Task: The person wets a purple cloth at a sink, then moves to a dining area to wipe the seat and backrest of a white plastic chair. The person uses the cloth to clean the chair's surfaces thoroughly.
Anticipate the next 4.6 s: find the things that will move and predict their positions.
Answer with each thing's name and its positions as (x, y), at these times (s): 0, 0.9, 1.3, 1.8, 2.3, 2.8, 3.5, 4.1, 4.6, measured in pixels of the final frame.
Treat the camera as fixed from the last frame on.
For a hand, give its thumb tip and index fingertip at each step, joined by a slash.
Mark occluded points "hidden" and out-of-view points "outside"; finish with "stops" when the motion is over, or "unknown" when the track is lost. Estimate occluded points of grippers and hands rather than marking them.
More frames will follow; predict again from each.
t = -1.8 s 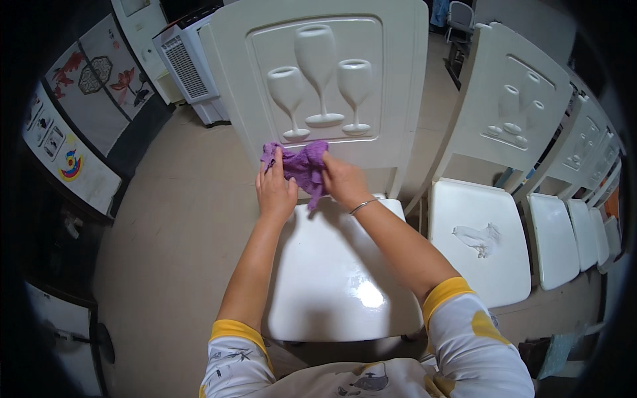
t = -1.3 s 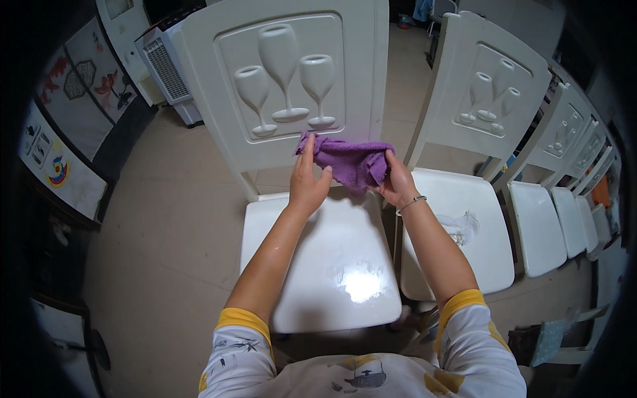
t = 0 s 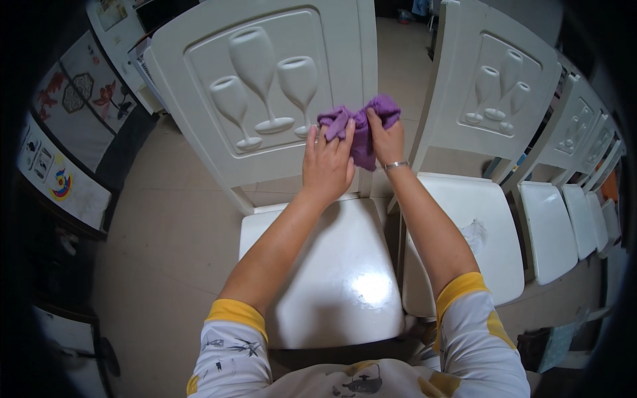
purple cloth: (360, 127) (361, 159) (364, 167) (360, 163) (360, 163) (358, 140) (366, 110) (369, 88) (325, 158)
left hand: (348, 165)/(352, 127) (350, 192)/(356, 160) (351, 190)/(356, 159) (351, 189)/(354, 157) (355, 190)/(353, 157) (363, 167)/(362, 129) (375, 146)/(375, 108) (373, 112)/(372, 67) (305, 175)/(293, 140)
right hand: (368, 118)/(368, 120) (375, 127)/(373, 125) (369, 153)/(372, 145) (366, 145)/(381, 128) (379, 118)/(367, 133) (390, 117)/(367, 121) (397, 118)/(362, 120) (397, 123)/(374, 116) (359, 162)/(361, 140)

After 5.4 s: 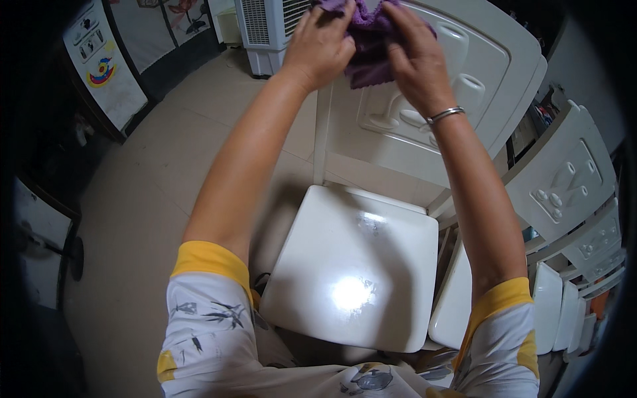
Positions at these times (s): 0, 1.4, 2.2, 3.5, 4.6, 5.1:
purple cloth: (368, 40) (367, 146) (398, 234) (369, 332) (403, 227) (408, 246)
left hand: (347, 47)/(348, 11) (353, 165)/(349, 128) (360, 254)/(366, 237) (338, 348)/(349, 337) (375, 247)/(379, 227) (337, 263)/(343, 242)
right hand: (393, 49)/(386, 18) (387, 176)/(378, 151) (401, 275)/(408, 251) (394, 348)/(395, 338) (412, 246)/(426, 229) (404, 273)/(401, 259)

